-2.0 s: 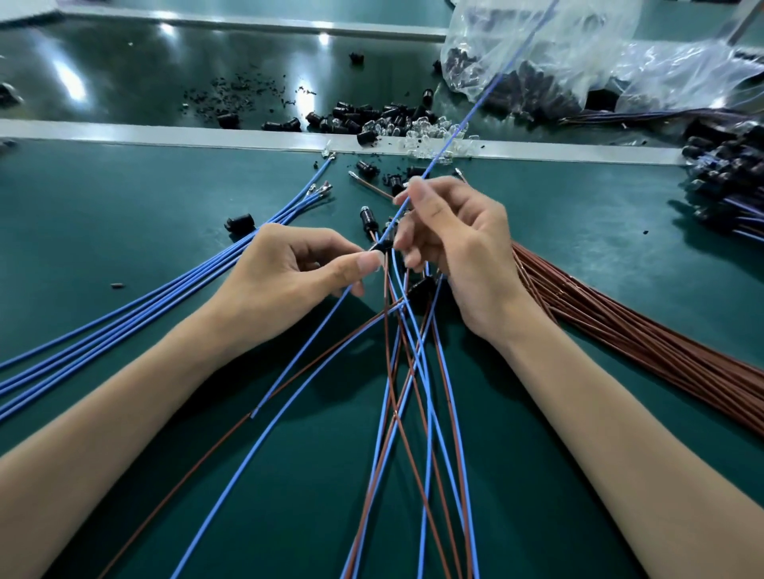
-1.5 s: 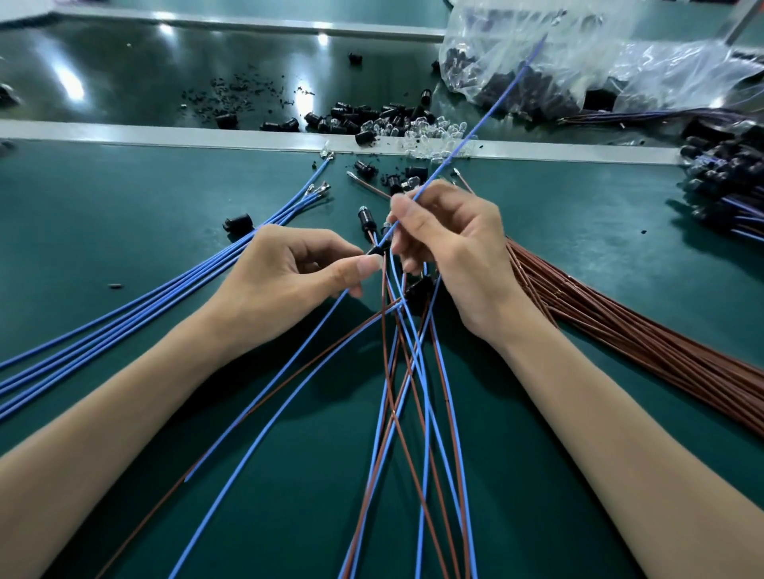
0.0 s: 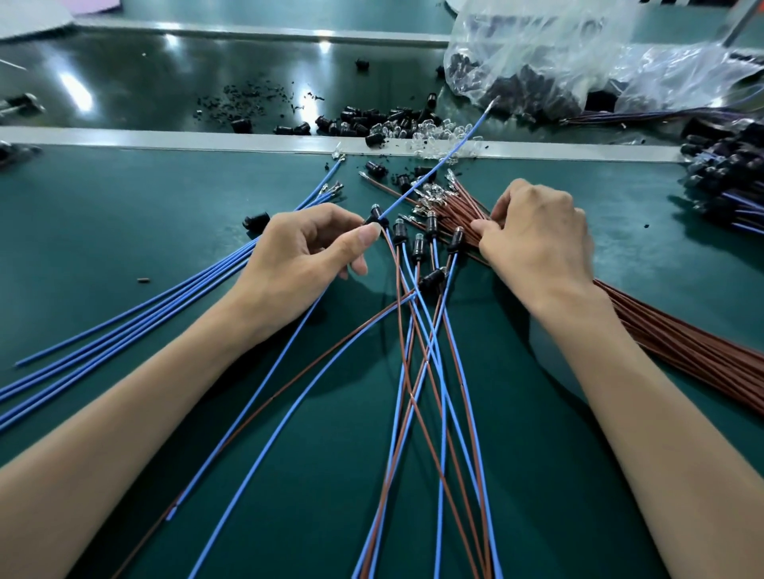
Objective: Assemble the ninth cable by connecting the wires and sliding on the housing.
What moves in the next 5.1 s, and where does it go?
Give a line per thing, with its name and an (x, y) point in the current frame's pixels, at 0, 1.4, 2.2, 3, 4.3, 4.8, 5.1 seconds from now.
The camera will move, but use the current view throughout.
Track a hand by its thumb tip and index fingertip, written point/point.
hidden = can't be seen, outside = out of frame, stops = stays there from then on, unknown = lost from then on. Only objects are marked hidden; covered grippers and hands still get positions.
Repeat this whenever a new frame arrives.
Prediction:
black cylindrical housing: (380, 223) (389, 254) (381, 242) (368, 219) (374, 232) (378, 225) (380, 229)
blue wire: (325, 290) (337, 312) (336, 306) (303, 305) (310, 297) stops
brown wire: hidden (472, 170) (528, 163) (570, 168) (557, 189) (556, 194) (550, 199)
left hand: (379, 227)/(377, 238) (387, 260)/(394, 266) (381, 247)/(387, 260) (374, 230)/(369, 224) (369, 225)/(382, 241) (380, 237)/(379, 229) (380, 237)/(384, 232)
right hand: (476, 213)/(498, 207) (477, 163)/(502, 151) (389, 184)/(385, 192) (435, 169)/(429, 183) (391, 196)/(398, 200) (394, 201)/(398, 204) (384, 211)/(386, 216)

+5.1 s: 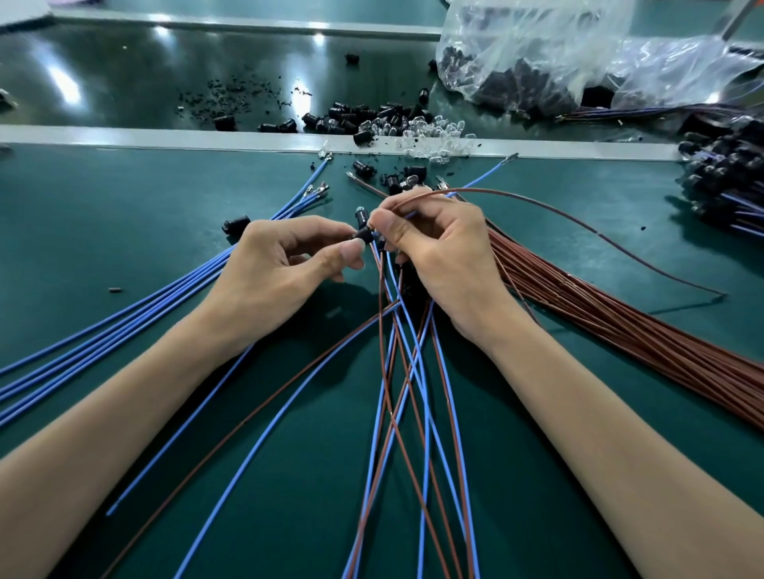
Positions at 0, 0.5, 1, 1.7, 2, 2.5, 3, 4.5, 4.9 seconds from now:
black cylindrical housing: (364, 235) (370, 243) (363, 236) (365, 242) (364, 239) (376, 271) (370, 253) (365, 245) (364, 244)
blue wire: (290, 310) (301, 318) (288, 318) (289, 322) (293, 320) (336, 346) (334, 327) (259, 390) (239, 394)
brown wire: (543, 203) (543, 198) (540, 201) (510, 202) (495, 185) (405, 184) (380, 193) (244, 377) (219, 395)
left hand: (364, 244)/(369, 238) (375, 258)/(374, 243) (372, 251)/(366, 240) (376, 255)/(368, 246) (373, 252)/(363, 247) (390, 287)/(376, 291) (387, 266)/(373, 267) (380, 258)/(367, 253) (377, 253)/(366, 248)
right hand: (368, 215)/(371, 220) (367, 216)/(374, 229) (402, 178)/(395, 198) (358, 210)/(373, 225) (379, 195)/(385, 211) (362, 214)/(375, 239) (374, 207)/(367, 221) (389, 195)/(392, 195) (389, 199)/(395, 198)

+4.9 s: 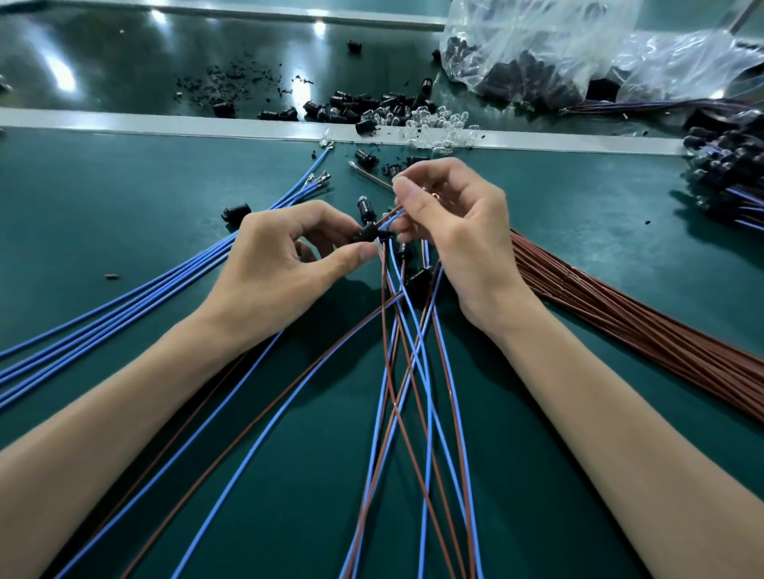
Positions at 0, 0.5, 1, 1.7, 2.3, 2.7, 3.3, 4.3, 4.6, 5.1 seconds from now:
black cylindrical housing: (368, 233) (369, 241) (354, 229) (317, 234) (313, 233) (311, 236) (315, 232) (309, 232) stops
blue wire: (239, 384) (217, 390) (210, 402) (218, 417) (219, 419) (218, 419) (218, 416) (205, 412) (202, 406) (195, 407)
brown wire: (218, 384) (195, 398) (192, 412) (195, 420) (196, 425) (194, 425) (199, 422) (191, 420) stops
left hand: (381, 242)/(369, 238) (382, 251)/(382, 233) (369, 239)/(362, 227) (366, 223)/(360, 223) (359, 223)/(351, 216) (359, 223)/(356, 229) (359, 220)/(355, 221) (358, 224)/(356, 233) (358, 226)/(358, 238) (359, 224)/(361, 239)
right hand: (393, 188)/(399, 186) (371, 213)/(377, 220) (439, 157)/(428, 148) (371, 233)/(360, 209) (364, 224)/(366, 219) (365, 222)/(367, 221) (366, 219)/(367, 221) (369, 222)/(365, 201) (364, 230)/(362, 200) (365, 226)/(363, 213)

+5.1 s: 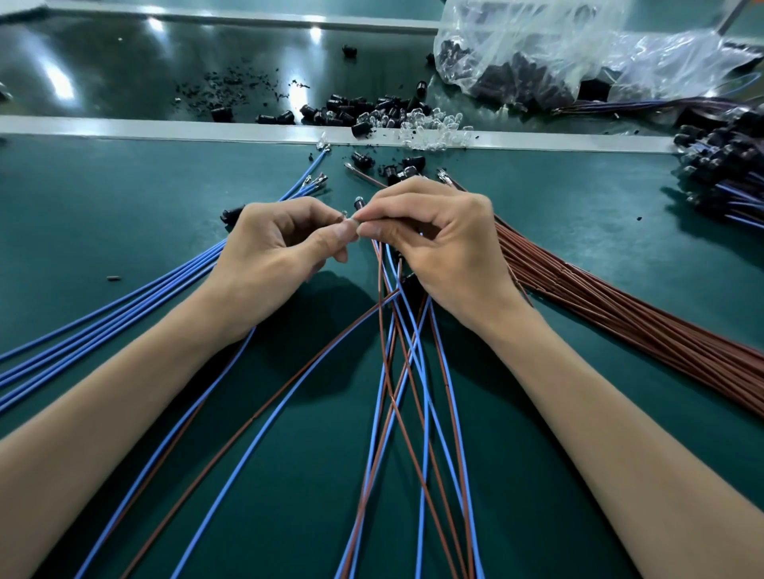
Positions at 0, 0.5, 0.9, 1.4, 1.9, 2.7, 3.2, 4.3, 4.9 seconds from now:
blue wire: (198, 402) (193, 397) (183, 407) (184, 408) (184, 408) (182, 409) (184, 405) (179, 414) (175, 418)
brown wire: (195, 414) (193, 405) (186, 416) (185, 416) (185, 417) (183, 417) (186, 413) (180, 422) (178, 425)
left hand: (357, 222)/(358, 237) (355, 222)/(361, 244) (360, 224)/(355, 233) (360, 222)/(347, 229) (360, 224)/(348, 229) (353, 215)/(346, 225) (357, 217)/(349, 223) (363, 225)/(356, 231) (367, 237)/(357, 241)
right hand: (363, 224)/(360, 211) (362, 218)/(362, 212) (362, 222)/(363, 209) (365, 228)/(366, 210) (363, 222)/(369, 214) (357, 230)/(355, 218) (360, 219)/(358, 211) (361, 229)/(360, 204) (369, 242)/(365, 219)

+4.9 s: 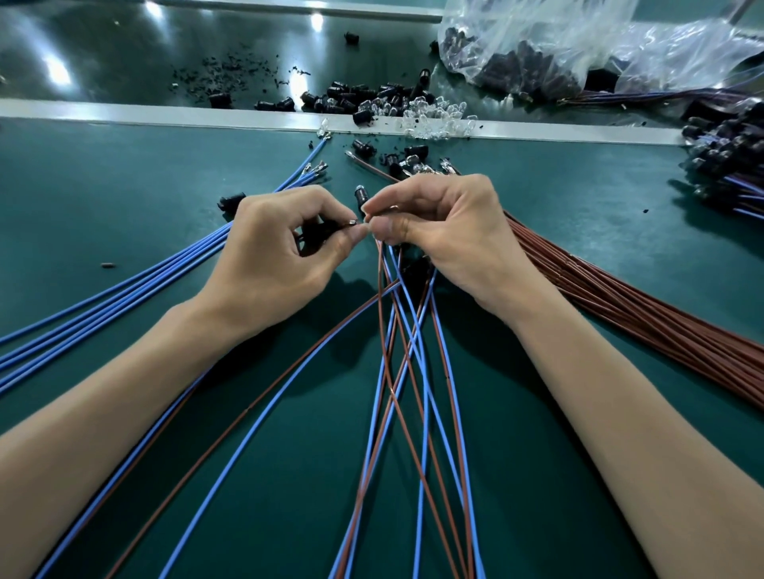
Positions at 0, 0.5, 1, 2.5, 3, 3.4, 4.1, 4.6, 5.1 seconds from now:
blue wire: (171, 407) (173, 407) (172, 405) (181, 402) (188, 393) (186, 393) (191, 381) (192, 379) (210, 373)
brown wire: (173, 414) (175, 414) (174, 412) (181, 409) (187, 401) (188, 400) (189, 390) (187, 391) (205, 374)
left hand: (367, 226)/(358, 230) (356, 228)/(356, 230) (355, 228)/(355, 228) (357, 235)/(359, 234) (350, 236)/(362, 234) (347, 228)/(360, 229) (356, 207)/(359, 221) (356, 211)/(359, 232) (353, 195)/(360, 221)
right hand: (370, 231)/(366, 207) (370, 229)/(369, 206) (367, 226)/(369, 206) (379, 223)/(365, 212) (376, 224)/(367, 211) (366, 223)/(365, 204) (364, 219)/(365, 192) (359, 228)/(360, 206) (356, 226)/(366, 198)

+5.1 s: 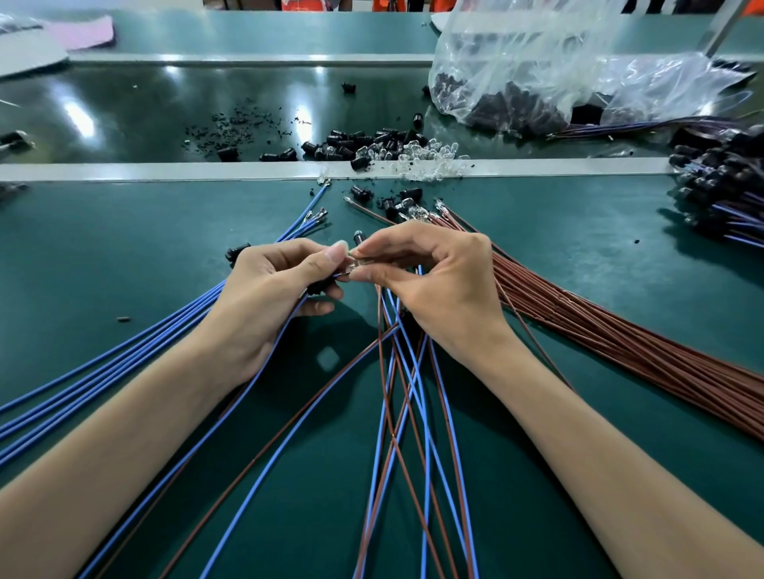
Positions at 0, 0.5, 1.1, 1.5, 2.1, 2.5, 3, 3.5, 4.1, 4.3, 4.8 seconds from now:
black cylindrical housing: (320, 285) (322, 289) (316, 293) (312, 294) (312, 295) (315, 293) (306, 297) (304, 297) (305, 304) (303, 308) (319, 291)
blue wire: (215, 426) (214, 428) (199, 442) (201, 434) (198, 429) (201, 431) (185, 430) (184, 431) (180, 429) (174, 431) (190, 432)
brown wire: (210, 427) (213, 423) (192, 449) (194, 446) (202, 435) (204, 438) (196, 435) (190, 437) (187, 434) (183, 434) (185, 446)
small clear LED bulb: (352, 263) (357, 264) (358, 266) (354, 267) (350, 273) (353, 266) (349, 271) (347, 272) (351, 275) (350, 283) (353, 262)
left hand: (346, 248)/(355, 272) (356, 251)/(356, 282) (352, 259)/(344, 283) (349, 263)/(348, 291) (348, 264)/(343, 290) (347, 262)/(346, 280) (343, 271)/(338, 292) (337, 273)/(335, 295) (344, 283)/(336, 304) (343, 288)/(337, 309) (346, 262)/(359, 283)
right hand: (351, 274)/(360, 248) (355, 272)/(363, 249) (354, 271)/(359, 250) (353, 265)/(362, 249) (351, 268)/(351, 250) (353, 268)/(354, 248) (349, 268)/(350, 251) (348, 271)/(350, 253) (351, 272)/(350, 258) (350, 282)/(347, 265) (354, 268)/(353, 248)

